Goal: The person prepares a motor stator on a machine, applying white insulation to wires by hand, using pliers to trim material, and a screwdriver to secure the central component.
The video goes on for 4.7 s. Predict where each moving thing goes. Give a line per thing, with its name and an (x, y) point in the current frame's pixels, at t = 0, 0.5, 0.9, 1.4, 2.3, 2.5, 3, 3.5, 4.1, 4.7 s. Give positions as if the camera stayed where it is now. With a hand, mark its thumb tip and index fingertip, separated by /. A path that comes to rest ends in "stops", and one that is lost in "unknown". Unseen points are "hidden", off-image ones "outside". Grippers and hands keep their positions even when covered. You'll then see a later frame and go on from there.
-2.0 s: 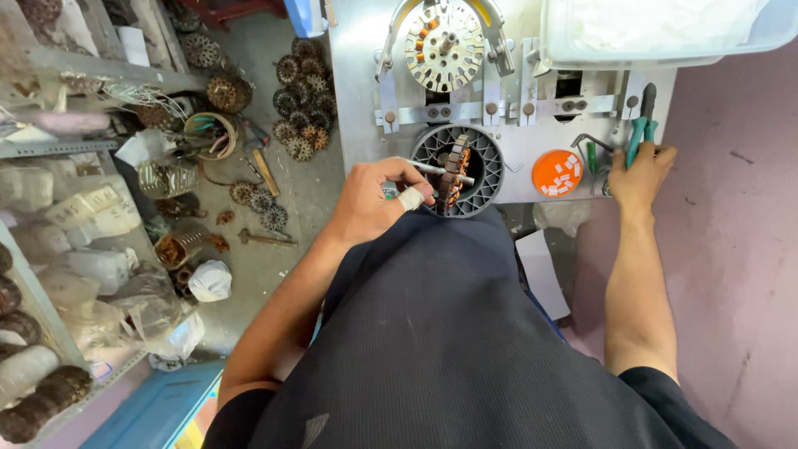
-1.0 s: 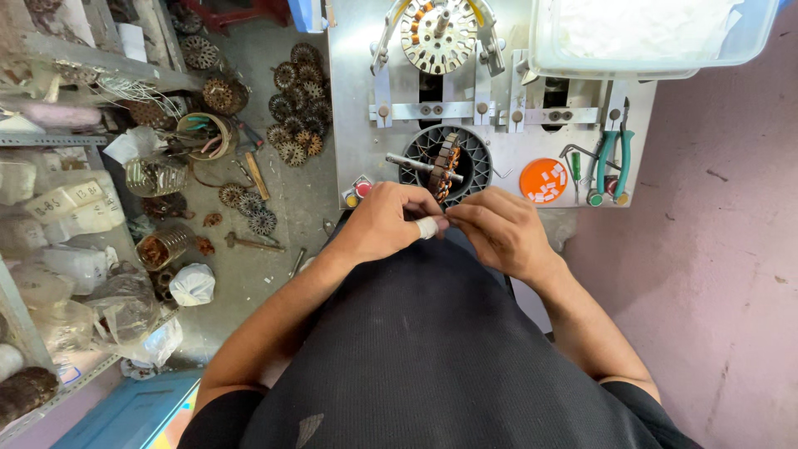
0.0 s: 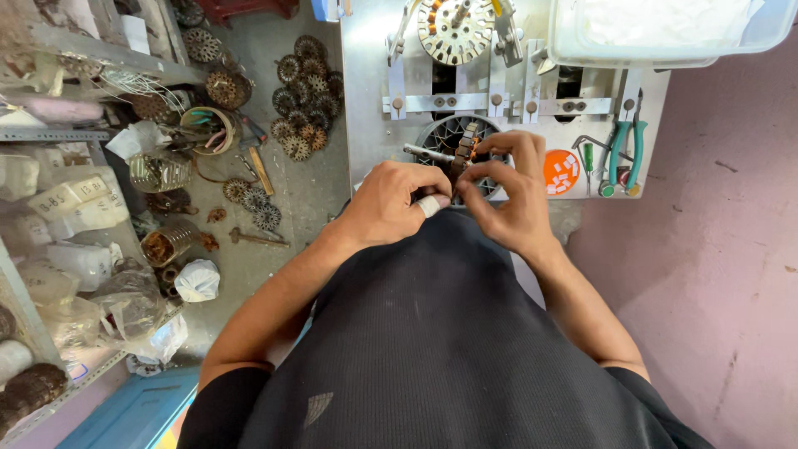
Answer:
left hand: (444, 202)/(446, 195) (445, 187)/(452, 157) (449, 216)/(452, 206) (453, 201)/(457, 179) (446, 169)/(448, 164) (443, 174)/(448, 165) (441, 171)/(444, 164) (441, 161)/(445, 156) (451, 170)/(467, 163) (450, 176)/(454, 181)
right hand: (464, 197)/(467, 188) (474, 181)/(479, 174) (465, 210)/(470, 202) (469, 197)/(483, 188) (471, 190)/(496, 184) (479, 175)/(516, 172) (465, 189)/(496, 189) (473, 187)/(491, 173) (471, 175)/(475, 167) (475, 177)/(476, 169)

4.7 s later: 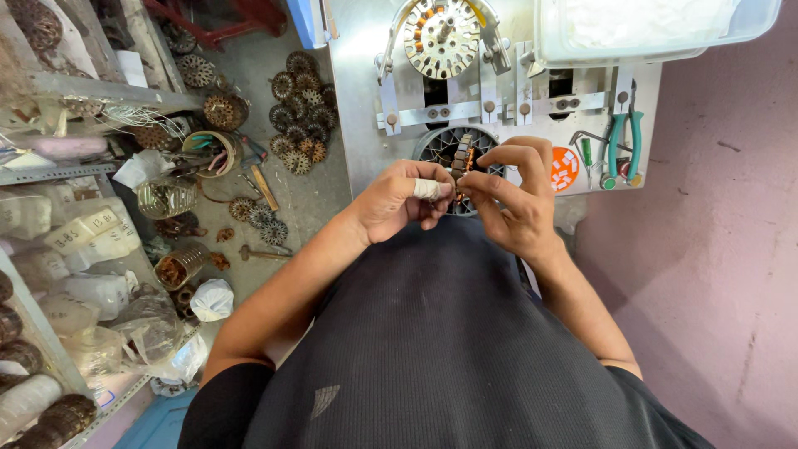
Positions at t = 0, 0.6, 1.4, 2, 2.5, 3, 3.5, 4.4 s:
left hand: (443, 185)/(447, 190) (449, 188)/(446, 188) (452, 193)/(453, 188) (446, 195)/(464, 186) (451, 177)/(461, 159) (455, 184)/(455, 174) (453, 185)/(454, 183) (436, 194)/(453, 187)
right hand: (467, 185)/(466, 178) (464, 189)/(459, 177) (464, 194)/(469, 185) (470, 191)/(480, 176) (473, 180)/(479, 166) (471, 178)/(472, 171) (477, 182)/(472, 176) (471, 194)/(473, 188)

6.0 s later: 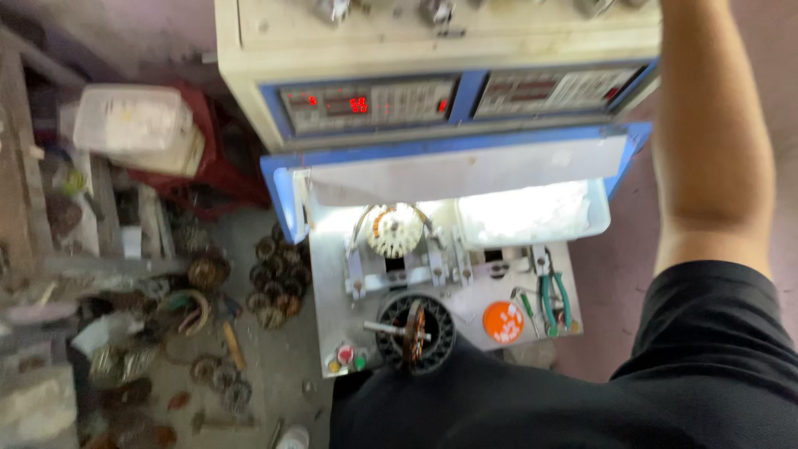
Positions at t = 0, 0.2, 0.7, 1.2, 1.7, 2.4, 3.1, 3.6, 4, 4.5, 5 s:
copper-wound stator with shaft: (414, 334) (414, 334) (412, 372) (426, 431) (407, 414) outside (410, 361) (417, 357) (419, 355) (415, 352) (412, 354)
small green screwdriver: (527, 309) (527, 309) (527, 309) (527, 309) (527, 309) (504, 332) (469, 365) (440, 389) (440, 370) (453, 357) (428, 371)
left hand: (330, 436)/(337, 418) (335, 447)/(337, 418) (396, 367)/(402, 348) (408, 391)/(410, 387) (385, 379)/(386, 370) outside (393, 367)/(422, 337) (406, 362)/(424, 346) (399, 361)/(422, 346) (399, 355)/(421, 343) (399, 354)/(420, 342)

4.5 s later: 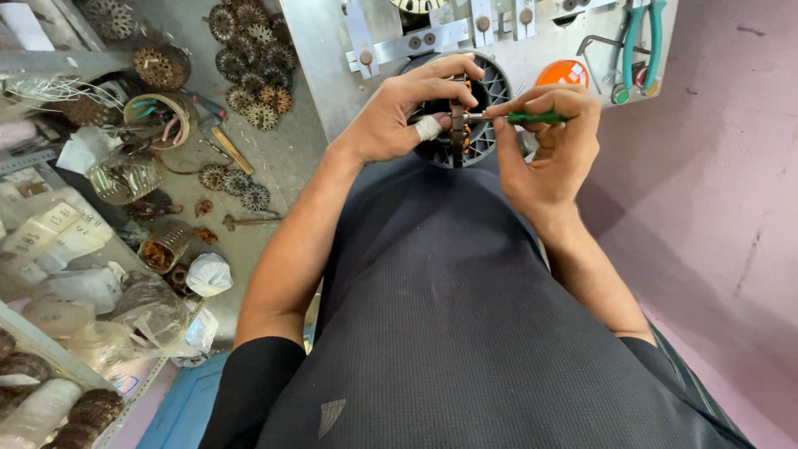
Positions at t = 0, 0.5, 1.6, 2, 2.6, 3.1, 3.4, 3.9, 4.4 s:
copper-wound stator with shaft: (460, 118) (456, 122) (443, 125) (447, 109) (447, 109) (447, 127) (445, 132) (441, 134) (440, 138)
small green screwdriver: (524, 117) (487, 143) (564, 92) (537, 136) (512, 173) (502, 165) (498, 169) (492, 160) (486, 151)
small white insulation piece: hidden hidden hidden (498, 130) (478, 132) (463, 134) (463, 133) (455, 132) (456, 129)
left hand: (434, 126)/(467, 104) (433, 126)/(465, 104) (422, 109)/(439, 78) (485, 143)/(492, 119) (462, 159)/(466, 148) (425, 136)/(462, 89) (432, 138)/(458, 103) stops
right hand: (497, 120)/(534, 111) (476, 129)/(492, 138) (552, 89)/(559, 85) (509, 129)/(508, 127) (488, 153)/(487, 147) (473, 139)/(478, 129) (471, 136)/(475, 132) (462, 136)/(461, 133) (465, 140)/(466, 129)

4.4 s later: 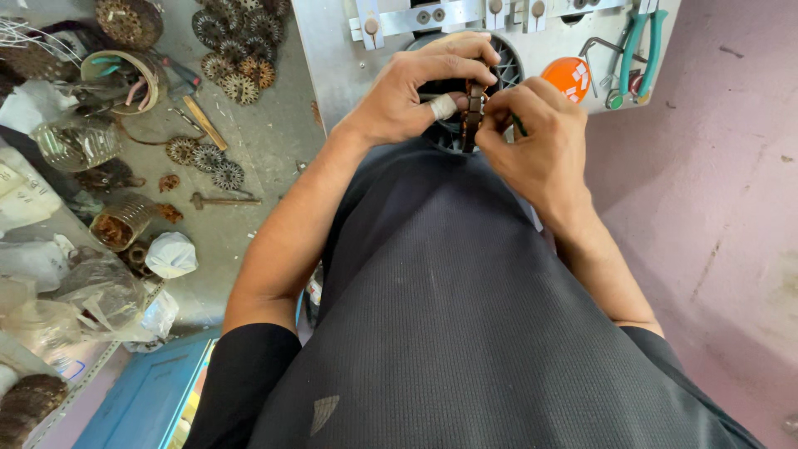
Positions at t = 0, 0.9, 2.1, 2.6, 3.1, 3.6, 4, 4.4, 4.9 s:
copper-wound stator with shaft: (474, 106) (470, 102) (461, 100) (479, 103) (496, 86) (500, 89) (495, 91) stops
small green screwdriver: (519, 125) (530, 104) (523, 107) (590, 107) (570, 135) (519, 130) (536, 126) (532, 118) (580, 109)
small white insulation piece: (483, 101) hidden hidden hidden (499, 103) hidden hidden hidden hidden
left hand: (452, 104)/(485, 78) (451, 102)/(487, 71) (446, 112)/(476, 71) (481, 162)/(501, 62) (500, 145)/(498, 26) (494, 135)/(512, 46) (476, 90)/(511, 57) (479, 99)/(505, 67) (470, 93)/(505, 70)
right hand: (489, 115)/(493, 103) (490, 116)/(495, 97) (485, 104)/(491, 93) (595, 102)/(628, 87) (539, 126)/(623, 127) (507, 121)/(538, 139) (519, 120)/(562, 141) (518, 110)/(546, 130) (550, 105)/(608, 110)

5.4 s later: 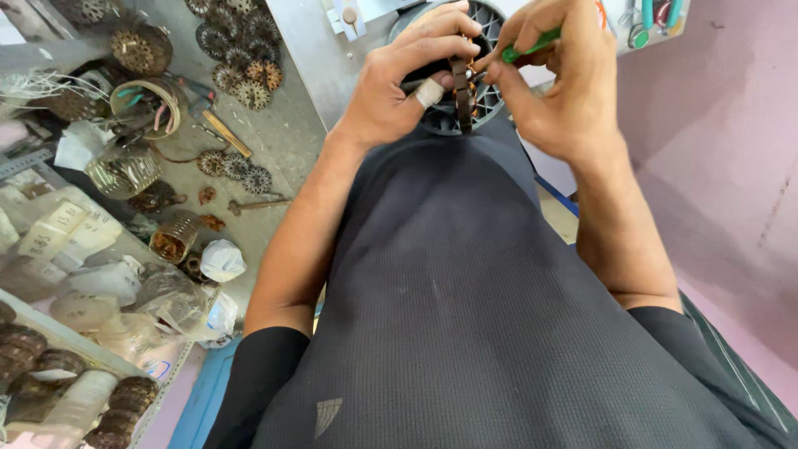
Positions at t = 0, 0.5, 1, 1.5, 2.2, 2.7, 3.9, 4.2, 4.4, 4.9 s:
copper-wound stator with shaft: (463, 81) (464, 74) (456, 85) (467, 94) (458, 50) (458, 50) (472, 85) stops
small green screwdriver: (517, 51) (653, 50) hidden hidden (559, 136) (540, 125) (539, 115) (519, 123) (511, 118) (506, 114)
small white insulation piece: hidden hidden hidden hidden (505, 103) (491, 103) (486, 81) (479, 84) stops
left hand: (447, 77)/(469, 44) (430, 79)/(470, 40) (430, 81)/(461, 43) (448, 78)/(466, 50) (493, 104)/(492, 92) (477, 108)/(478, 87) (457, 91)/(481, 49) (456, 90)/(476, 54) (453, 83)/(477, 51) (451, 82)/(473, 55)
right hand: (503, 58)/(538, 44) (666, 5)/(652, 3) (575, 42)/(582, 43) (591, 38)/(595, 40) (519, 93)/(526, 87) (503, 97)/(516, 84) (493, 84)/(501, 80) (486, 85)/(491, 83) (484, 88)/(486, 83) (483, 98)/(484, 94)

